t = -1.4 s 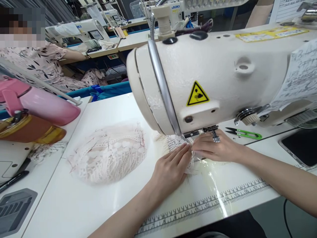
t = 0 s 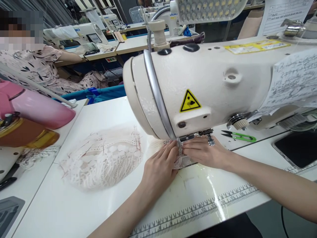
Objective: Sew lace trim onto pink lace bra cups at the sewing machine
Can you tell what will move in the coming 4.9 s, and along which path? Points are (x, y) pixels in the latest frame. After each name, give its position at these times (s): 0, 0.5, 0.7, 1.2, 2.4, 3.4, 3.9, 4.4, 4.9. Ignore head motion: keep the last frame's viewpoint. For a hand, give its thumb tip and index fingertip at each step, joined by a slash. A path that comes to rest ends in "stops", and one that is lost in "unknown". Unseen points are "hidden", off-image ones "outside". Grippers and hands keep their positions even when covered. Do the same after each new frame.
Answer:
pink lace bra cup: (176, 151) (181, 157) (181, 156) (180, 154) (169, 147) (168, 147) (167, 144) (166, 144) (162, 140)
left hand: (169, 162)/(179, 150) (178, 160)/(184, 146) (178, 160)/(184, 146) (178, 159)/(186, 145) (176, 158)/(181, 145) (180, 157)/(185, 144) (175, 159)/(182, 148) (174, 156)/(180, 146) (176, 155)/(179, 144)
right hand: (191, 150)/(184, 152) (192, 146)/(187, 151) (194, 145)/(189, 149) (192, 143)/(186, 147) (189, 151)/(183, 154) (195, 143)/(190, 144) (192, 147)/(185, 147) (189, 149)/(182, 152) (191, 148)/(184, 150)

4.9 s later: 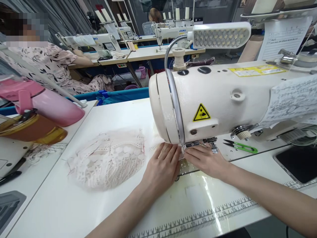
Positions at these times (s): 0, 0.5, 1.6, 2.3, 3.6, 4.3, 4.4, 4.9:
pink lace bra cup: (166, 144) (163, 141) (161, 141) (159, 140) (163, 128) hidden hidden hidden
pink lace bra cup: (107, 160) (107, 160) (107, 160) (107, 160) (107, 158) (187, 186) (187, 184) (184, 177)
left hand: (179, 160)/(182, 149) (182, 160)/(185, 149) (181, 161)/(184, 151) (181, 159)/(181, 147) (130, 168)/(132, 153) (180, 183)/(187, 175) (179, 178)/(185, 166) (184, 162)/(188, 149)
right hand: (194, 154)/(187, 156) (199, 149)/(188, 149) (189, 159)/(186, 149) (192, 155)/(185, 149) (197, 150)/(194, 150) (200, 157)/(186, 164) (201, 155)/(189, 163) (199, 152)/(190, 154)

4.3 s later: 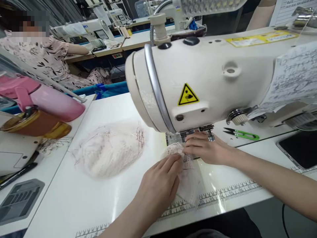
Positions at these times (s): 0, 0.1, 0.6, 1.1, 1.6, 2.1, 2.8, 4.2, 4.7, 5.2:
pink lace bra cup: (184, 173) (185, 171) (181, 165) (180, 163) (181, 162) (178, 159) (179, 150) (179, 150) (175, 147) (173, 148)
left hand: (177, 171)/(185, 163) (177, 166)/(183, 155) (182, 151)/(186, 138) (181, 150)/(185, 138) (180, 150)/(184, 137) (174, 186)/(179, 173) (177, 150)/(181, 152) (177, 156)/(187, 140) (174, 157)/(187, 144) (169, 156)/(182, 143)
right hand: (198, 146)/(184, 153) (200, 144)/(187, 152) (197, 141)/(188, 143) (197, 142)/(187, 143) (197, 141)/(188, 143) (197, 151)/(191, 156) (198, 147)/(185, 143) unknown

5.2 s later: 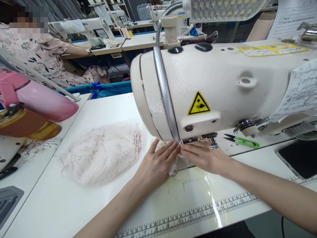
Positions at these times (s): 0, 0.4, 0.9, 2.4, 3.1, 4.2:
pink lace bra cup: (173, 155) (176, 155) (178, 156) (174, 150) (171, 148) (177, 155)
left hand: (168, 163)/(182, 148) (169, 164)/(182, 147) (178, 164)/(184, 147) (171, 159)/(182, 150) (178, 167)/(180, 169) (177, 166)/(187, 149)
right hand: (191, 152)/(183, 152) (194, 150)/(186, 153) (195, 149)/(188, 147) (194, 151)/(185, 152) (186, 169)/(187, 170) (187, 167)/(184, 170)

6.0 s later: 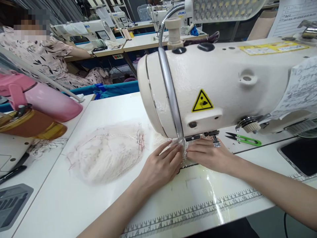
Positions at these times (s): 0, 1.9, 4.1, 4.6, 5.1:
pink lace bra cup: (171, 144) (163, 140) (158, 131) (158, 131) hidden
pink lace bra cup: (106, 153) (106, 153) (108, 153) (79, 162) (159, 180)
left hand: (180, 160)/(186, 153) (183, 154)/(187, 143) (116, 160)/(121, 162) (43, 159)/(46, 157) (145, 154)/(147, 154)

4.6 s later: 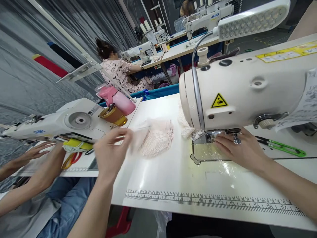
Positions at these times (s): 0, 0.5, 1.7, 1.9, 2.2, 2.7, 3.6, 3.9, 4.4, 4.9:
pink lace bra cup: (139, 137) (184, 159) (204, 159) (204, 161) (205, 161) (205, 152) (203, 145) (202, 146) (201, 143) (201, 143)
left hand: (126, 131)/(126, 131) (176, 138)/(177, 139) (204, 154)/(211, 139) (204, 154)/(212, 139) (203, 154)/(211, 139) (207, 179)/(210, 176) (214, 161)/(209, 159) (204, 155)/(205, 160) (203, 159)/(209, 152) (206, 160)/(210, 150)
right hand: (218, 141)/(217, 138) (221, 137)/(219, 137) (221, 141)/(210, 137) (224, 140)/(214, 138) (220, 138)/(214, 138) (225, 147)/(218, 152) (217, 154)/(214, 153) (215, 155)/(211, 151) (217, 152)/(210, 154) (217, 149)/(212, 149)

